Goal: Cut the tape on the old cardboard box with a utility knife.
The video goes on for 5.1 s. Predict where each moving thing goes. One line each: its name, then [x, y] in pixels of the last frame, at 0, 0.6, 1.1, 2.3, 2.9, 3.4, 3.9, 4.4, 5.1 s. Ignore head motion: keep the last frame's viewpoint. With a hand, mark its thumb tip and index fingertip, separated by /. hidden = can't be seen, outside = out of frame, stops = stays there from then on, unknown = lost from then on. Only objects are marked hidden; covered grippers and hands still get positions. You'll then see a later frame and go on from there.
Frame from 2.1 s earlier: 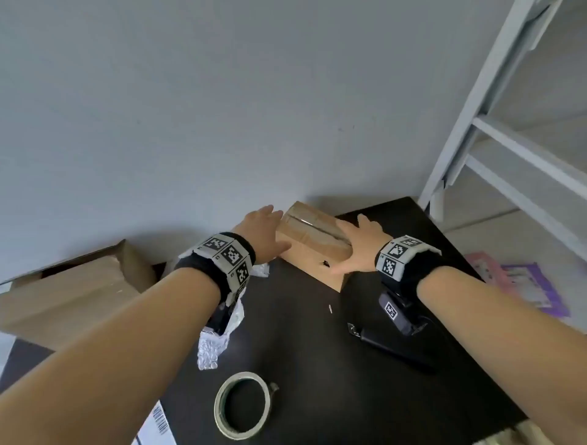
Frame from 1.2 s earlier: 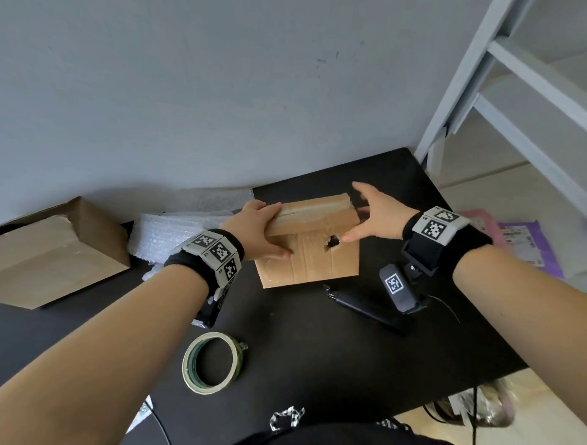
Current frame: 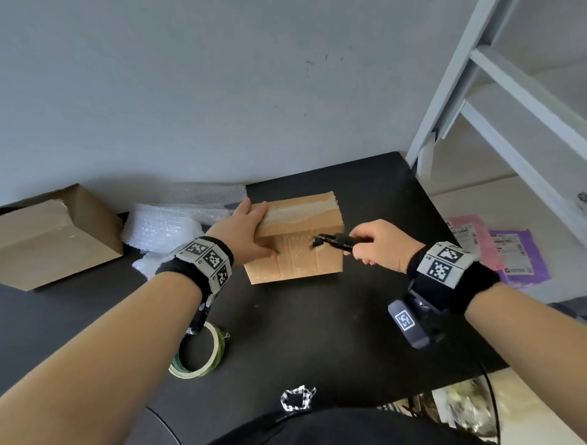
worn taped cardboard box: [295, 237] [276, 269] [261, 265] [268, 281] [267, 282] [269, 280] [275, 276] stops
black utility knife: [350, 244] [349, 248] [343, 276] [262, 261] [265, 262] [282, 261] [307, 260] [323, 262] [369, 262]
left hand: [278, 255]/[266, 202] [250, 285]/[257, 223] [312, 303]/[305, 243] [236, 269]/[216, 295] [235, 269]/[213, 296] [235, 269]/[216, 296] [235, 270]/[218, 257] [280, 286]/[265, 244] [286, 287]/[268, 246]
right hand: [349, 247]/[344, 249] [336, 240]/[334, 224] [334, 280]/[337, 242] [273, 263]/[243, 247] [278, 261]/[245, 250] [295, 259]/[262, 251] [315, 262]/[286, 246] [331, 261]/[302, 243] [377, 259]/[344, 245]

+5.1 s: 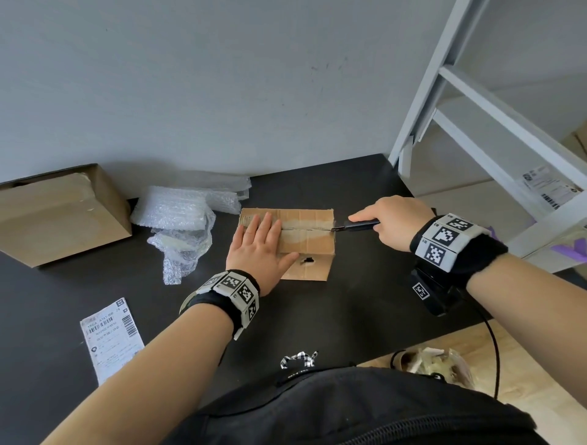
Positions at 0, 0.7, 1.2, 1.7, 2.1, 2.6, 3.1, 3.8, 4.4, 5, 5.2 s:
black utility knife: [367, 224] [370, 237] [367, 242] [363, 243] [359, 243] [361, 241] [362, 242] [363, 242] [362, 240] [365, 238] [366, 238]
left hand: [296, 249]/[278, 217] [331, 248]/[312, 211] [331, 248]/[311, 212] [332, 248]/[311, 213] [332, 247]/[313, 213] [333, 249]/[314, 212] [329, 248]/[317, 218] [329, 251]/[319, 228] [330, 247]/[321, 224] stops
right hand: [374, 219]/[346, 211] [372, 236]/[360, 218] [368, 239]/[356, 222] [364, 236]/[354, 222] [363, 237]/[352, 223] [366, 236]/[353, 223] [366, 236]/[352, 224] [369, 238]/[355, 225] [366, 236]/[356, 222] [372, 232]/[363, 219] [372, 233]/[364, 219]

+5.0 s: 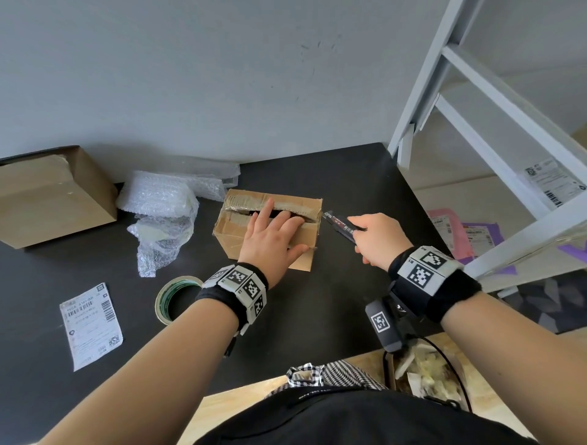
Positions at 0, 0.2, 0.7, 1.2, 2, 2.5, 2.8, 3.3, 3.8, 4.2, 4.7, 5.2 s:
worn taped cardboard box: [268, 228] [268, 228] [268, 228] [268, 227] [268, 227] [273, 236] [268, 238] [270, 235] [280, 233] [273, 233] stops
black utility knife: [349, 232] [349, 232] [347, 231] [342, 235] [341, 243] [356, 221] [314, 222] [315, 225] [325, 227] [350, 232] stops
left hand: [308, 241]/[302, 215] [308, 241]/[302, 215] [309, 241]/[303, 214] [309, 239]/[303, 213] [306, 241]/[299, 215] [316, 260]/[294, 244] [298, 264]/[265, 212] [301, 258]/[257, 210] [249, 246]/[263, 217] [322, 243]/[296, 216] [325, 251]/[306, 223] [322, 246]/[315, 230]
right hand: [355, 226]/[348, 212] [354, 227]/[349, 211] [350, 227]/[345, 213] [348, 229]/[335, 220] [344, 237]/[331, 225] [361, 217]/[353, 207] [318, 219]/[313, 216] [314, 216]/[309, 212] [326, 232]/[319, 217] [347, 235]/[344, 220] [353, 234]/[349, 232] [350, 230]/[350, 239]

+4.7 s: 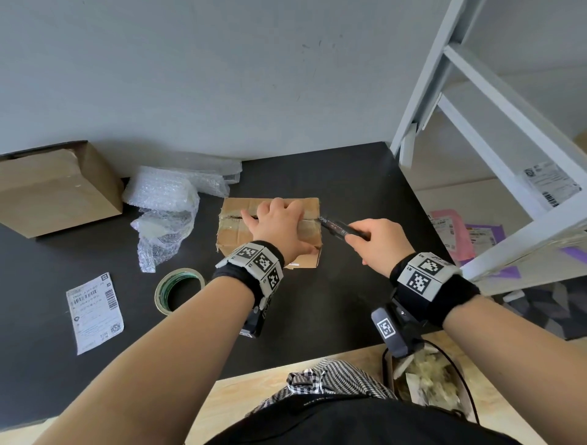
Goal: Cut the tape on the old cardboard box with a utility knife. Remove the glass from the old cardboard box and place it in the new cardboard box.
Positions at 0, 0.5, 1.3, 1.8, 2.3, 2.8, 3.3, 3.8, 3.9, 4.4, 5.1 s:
black utility knife: [351, 233] [347, 231] [356, 230] [353, 228] [349, 220] [350, 206] [348, 214] [335, 224] [337, 230] [343, 236] hidden
left hand: [319, 247]/[302, 220] [317, 242]/[310, 227] [299, 214]/[300, 194] [287, 211]/[299, 199] [288, 214]/[302, 197] [286, 216]/[302, 196] [278, 204]/[286, 184] [262, 220]/[232, 201] [264, 220]/[233, 202] [253, 218]/[229, 207] [261, 229]/[257, 206]
right hand: [347, 231]/[344, 230] [344, 227]/[344, 236] [353, 233]/[345, 214] [351, 231]/[345, 212] [347, 221]/[337, 204] [347, 211]/[342, 194] [347, 222]/[342, 219] [340, 230]/[335, 214] [343, 229]/[342, 216] [337, 218]/[336, 219] [301, 191]/[296, 175]

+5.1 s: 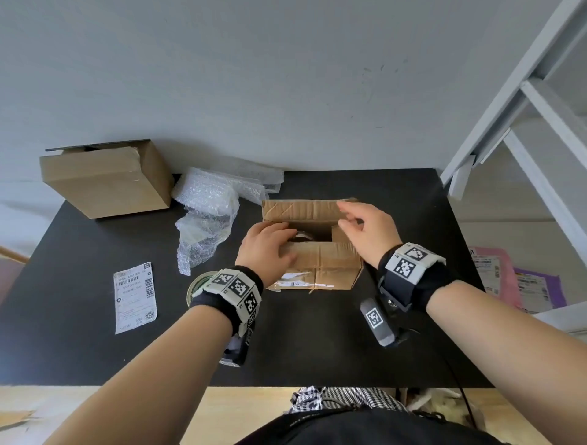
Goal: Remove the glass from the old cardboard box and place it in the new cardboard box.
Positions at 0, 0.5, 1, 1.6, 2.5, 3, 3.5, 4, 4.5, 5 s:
worn taped cardboard box: [312, 248] [309, 247] [309, 252] [308, 247] [306, 250] [313, 247] [312, 244] [312, 233] [314, 223] [314, 223]
clear glass mug with orange print: hidden [298, 246] [298, 246] [298, 246] [298, 246] [279, 244] [282, 239] [280, 181] [174, 168] [76, 159]
left hand: [294, 249]/[294, 225] [287, 262]/[294, 239] [302, 289]/[284, 286] [302, 280]/[291, 238] [292, 275]/[261, 229] [291, 272]/[260, 227] [293, 267]/[259, 225] [300, 240]/[271, 204] [175, 199]/[149, 174] [78, 177]/[66, 145]
right hand: [340, 219]/[337, 200] [315, 240]/[321, 219] [323, 279]/[315, 243] [305, 274]/[318, 252] [323, 267]/[355, 229] [283, 246]/[292, 226] [290, 220]/[302, 231] [295, 162]/[309, 181] [203, 146]/[220, 163] [117, 147]/[133, 166]

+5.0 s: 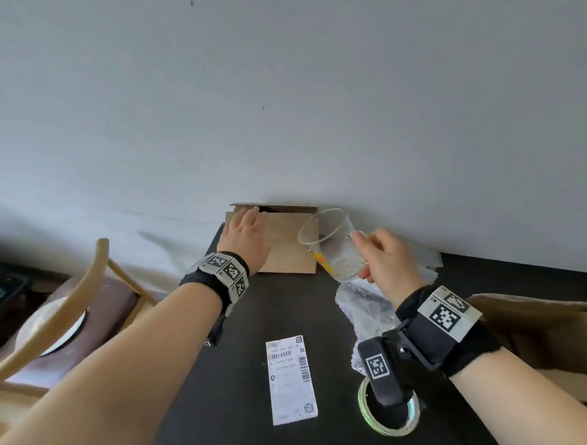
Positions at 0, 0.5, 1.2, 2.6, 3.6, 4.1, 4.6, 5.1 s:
clear glass mug with orange print: [332, 244] [309, 233] [315, 241] [356, 270] [259, 287] [275, 312] [279, 313] [290, 314]
smooth plain cardboard box: [275, 239] [273, 243] [284, 305] [282, 296] [285, 300] [285, 299] [286, 299] [280, 295]
left hand: [268, 241]/[263, 207] [256, 238]/[258, 232] [260, 278]/[261, 295] [282, 337]/[252, 299] [266, 332]/[237, 291] [269, 335]/[241, 295] [270, 331]/[242, 293] [263, 329]/[237, 288]
right hand: [353, 231]/[362, 251] [332, 219]/[341, 238] [337, 229]/[341, 247] [311, 292]/[337, 285] [275, 269]/[290, 290] [290, 311]/[303, 312] [285, 301]/[306, 303] [314, 312]/[327, 283]

